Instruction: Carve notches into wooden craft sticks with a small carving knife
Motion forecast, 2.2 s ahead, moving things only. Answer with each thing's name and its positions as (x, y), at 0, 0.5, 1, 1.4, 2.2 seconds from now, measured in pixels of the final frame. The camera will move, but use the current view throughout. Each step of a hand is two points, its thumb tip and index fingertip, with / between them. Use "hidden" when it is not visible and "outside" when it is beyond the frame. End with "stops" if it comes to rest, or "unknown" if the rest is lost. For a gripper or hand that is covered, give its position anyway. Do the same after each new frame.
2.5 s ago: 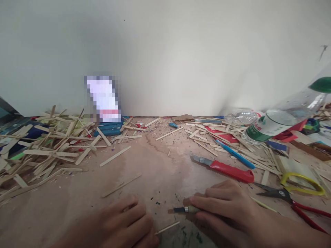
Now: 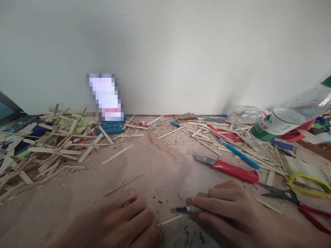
thin wooden craft stick: (170, 220) (170, 222) (171, 222) (170, 223) (171, 231)
left hand: (154, 221)/(155, 229) (157, 216)/(157, 224) (156, 227)/(152, 235) (154, 227)/(154, 231) (152, 209)/(155, 222)

